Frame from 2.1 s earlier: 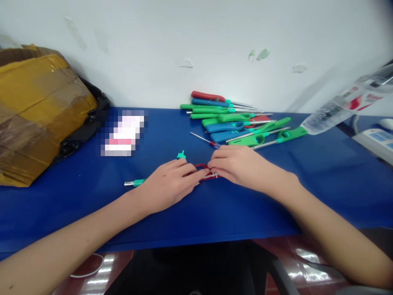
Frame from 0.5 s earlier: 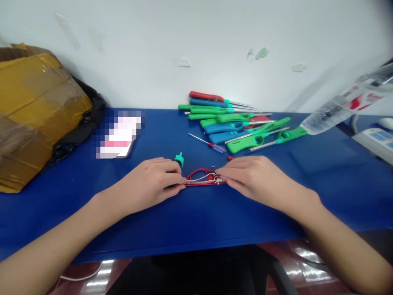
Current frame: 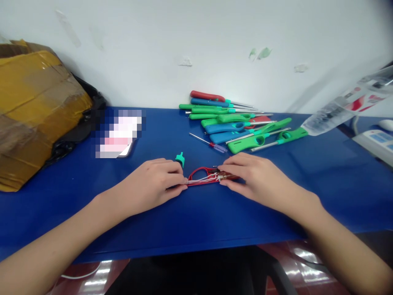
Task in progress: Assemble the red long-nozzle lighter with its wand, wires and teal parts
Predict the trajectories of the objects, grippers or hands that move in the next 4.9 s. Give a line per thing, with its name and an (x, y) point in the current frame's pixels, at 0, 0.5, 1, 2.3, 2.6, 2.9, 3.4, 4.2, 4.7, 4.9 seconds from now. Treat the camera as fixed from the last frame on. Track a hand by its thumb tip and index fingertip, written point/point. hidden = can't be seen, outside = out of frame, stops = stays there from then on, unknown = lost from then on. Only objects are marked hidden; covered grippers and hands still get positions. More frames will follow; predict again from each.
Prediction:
left hand: (186, 186)/(185, 187) (186, 186)/(184, 187) (187, 188)/(185, 189) (203, 173)/(204, 174) (200, 173)/(201, 173) (199, 171)/(201, 173) (199, 172)/(201, 174) (199, 171)/(201, 171) (203, 182)/(205, 183) (202, 181)/(204, 184)
right hand: (224, 180)/(218, 172) (222, 179)/(216, 173) (220, 176)/(217, 175) (217, 179)/(208, 173) (212, 179)/(207, 175) (213, 179)/(207, 173) (215, 178)/(210, 174) (214, 181)/(207, 176) stops

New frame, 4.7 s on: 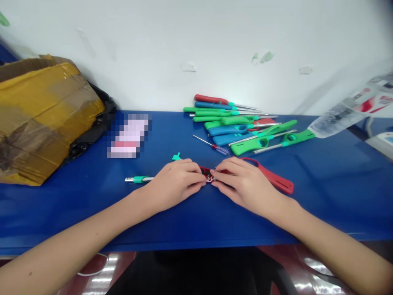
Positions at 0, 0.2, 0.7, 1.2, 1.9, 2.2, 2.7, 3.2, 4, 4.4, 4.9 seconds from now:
small teal trigger piece: (176, 157) (176, 157) (176, 157) (176, 157) (176, 157) (176, 157) (179, 162) (179, 162) (192, 165) (198, 172) (201, 171)
left hand: (205, 182)/(207, 183) (205, 181)/(207, 184) (205, 182)/(205, 184) (205, 184)/(201, 185) (202, 183)/(201, 183) (204, 184)/(207, 180) (182, 154)/(183, 153) (183, 156)/(179, 151) (193, 170)/(199, 162) (200, 175)/(209, 169) (198, 174)/(204, 170)

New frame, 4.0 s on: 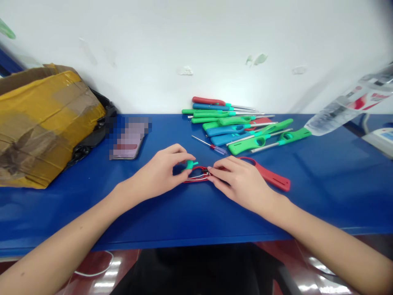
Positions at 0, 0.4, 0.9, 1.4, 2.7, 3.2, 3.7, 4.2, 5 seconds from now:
small teal trigger piece: (191, 166) (197, 172) (200, 171) (199, 169) (201, 171) stops
left hand: (192, 170)/(198, 162) (199, 175)/(208, 169) (197, 173)/(203, 169) (196, 175)/(199, 177) (196, 174)/(200, 176) (196, 175)/(201, 177) (197, 177)/(201, 181) stops

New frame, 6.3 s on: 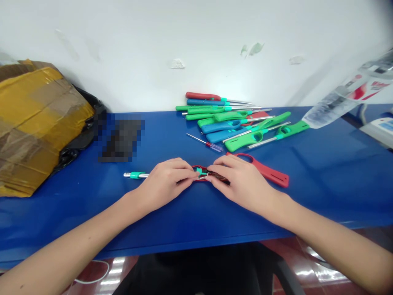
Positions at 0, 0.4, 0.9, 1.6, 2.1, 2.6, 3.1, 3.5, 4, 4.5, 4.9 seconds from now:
small teal trigger piece: (200, 171) (201, 172) (202, 173) (199, 174) (200, 175) (201, 177) (203, 179) (203, 177) (202, 177) (202, 178) (198, 181)
left hand: (195, 177)/(200, 179) (195, 178)/(200, 180) (194, 177)/(202, 179) (191, 175)/(200, 170) (192, 177)/(198, 177) (191, 180)/(197, 182) (195, 184)/(198, 189) (195, 182)/(197, 187) (195, 182)/(196, 188) (195, 184)/(198, 188) (193, 184)/(196, 184)
right hand: (210, 176)/(207, 172) (214, 171)/(209, 173) (215, 170)/(208, 172) (215, 171)/(207, 170) (215, 170)/(208, 171) (215, 170)/(209, 171) (213, 176)/(209, 178) (211, 178)/(204, 174) (215, 176)/(205, 173) (213, 176)/(203, 173) (204, 181)/(198, 180)

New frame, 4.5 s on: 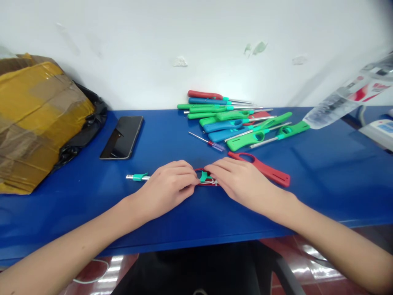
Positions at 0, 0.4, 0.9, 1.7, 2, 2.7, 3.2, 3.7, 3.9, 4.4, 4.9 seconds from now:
right hand: (215, 174)/(205, 172) (206, 180)/(200, 178) (208, 179)/(198, 178) (207, 179)/(202, 180) (209, 178)/(204, 179) (207, 179)/(205, 179) (207, 180)/(203, 178) (209, 179)/(209, 183) stops

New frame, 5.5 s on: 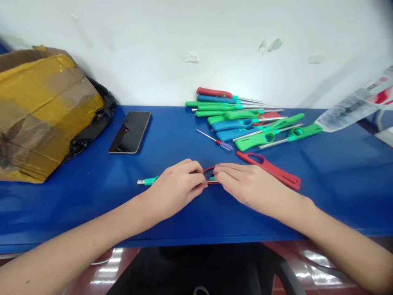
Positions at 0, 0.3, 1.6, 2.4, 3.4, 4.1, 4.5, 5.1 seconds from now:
open red lighter body with metal wand and wires: (209, 177) (209, 176) (207, 163) (205, 159) (202, 160) stops
small teal trigger piece: (212, 179) (211, 177) (210, 160) (208, 158) (203, 159) (204, 161) (204, 162) hidden
left hand: (206, 184)/(205, 188) (205, 182)/(206, 185) (202, 166)/(206, 160) (200, 164)/(202, 161) (198, 164)/(197, 166) stops
right hand: (223, 179)/(221, 186) (223, 178)/(218, 182) (215, 163)/(214, 167) (214, 164)/(215, 168) (211, 158)/(204, 158) (211, 162)/(204, 162) stops

